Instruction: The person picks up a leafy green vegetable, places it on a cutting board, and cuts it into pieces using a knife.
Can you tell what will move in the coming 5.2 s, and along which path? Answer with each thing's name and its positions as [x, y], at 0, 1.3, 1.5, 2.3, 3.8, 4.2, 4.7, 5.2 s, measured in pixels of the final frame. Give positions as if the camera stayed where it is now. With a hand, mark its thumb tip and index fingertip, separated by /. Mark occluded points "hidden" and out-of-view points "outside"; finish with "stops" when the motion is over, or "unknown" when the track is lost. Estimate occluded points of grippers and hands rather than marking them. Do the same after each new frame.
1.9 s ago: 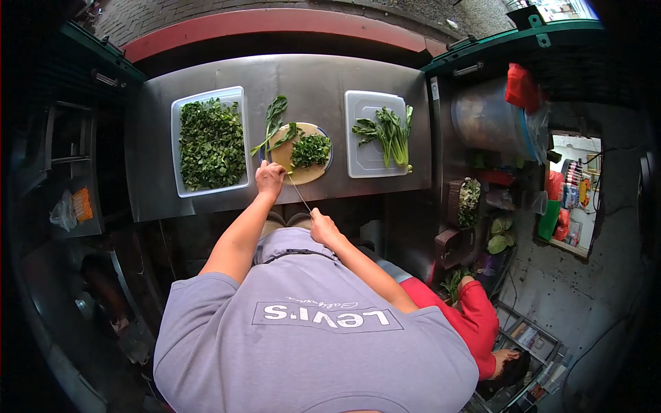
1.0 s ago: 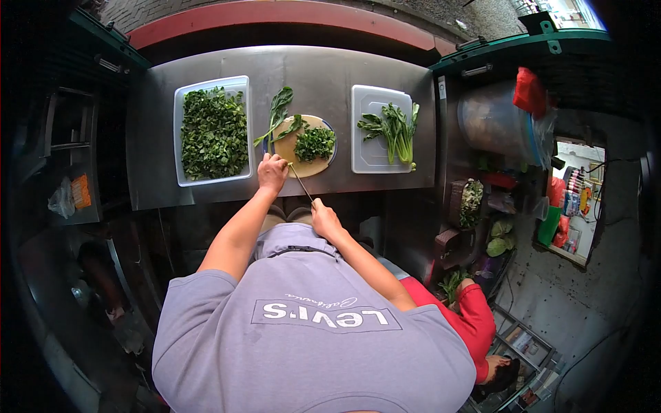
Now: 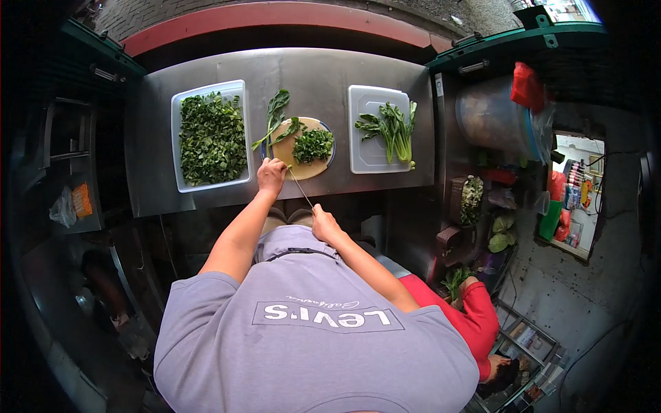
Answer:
kitchen knife: [304, 193] [301, 187] [301, 187] [301, 187] [305, 189] [309, 188] [319, 192] [321, 187]
right hand: [314, 215]/[316, 213] [306, 205]/[311, 203] [308, 205]/[311, 203] [309, 206]/[311, 203] [315, 211]/[317, 208] [323, 208]/[323, 205] [334, 210]/[334, 207] [337, 206]/[338, 205]

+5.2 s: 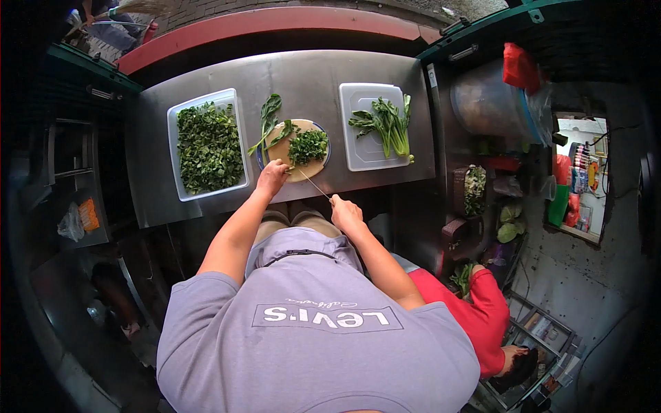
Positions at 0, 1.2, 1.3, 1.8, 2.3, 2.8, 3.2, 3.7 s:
kitchen knife: [317, 187] [301, 197] [301, 197] [304, 198] [319, 193] [309, 195] [310, 193] [307, 187]
right hand: [334, 204]/[336, 203] [311, 215]/[313, 212] [313, 215]/[313, 211] [319, 220]/[318, 215] [328, 215]/[332, 214] [319, 213]/[321, 212] stops

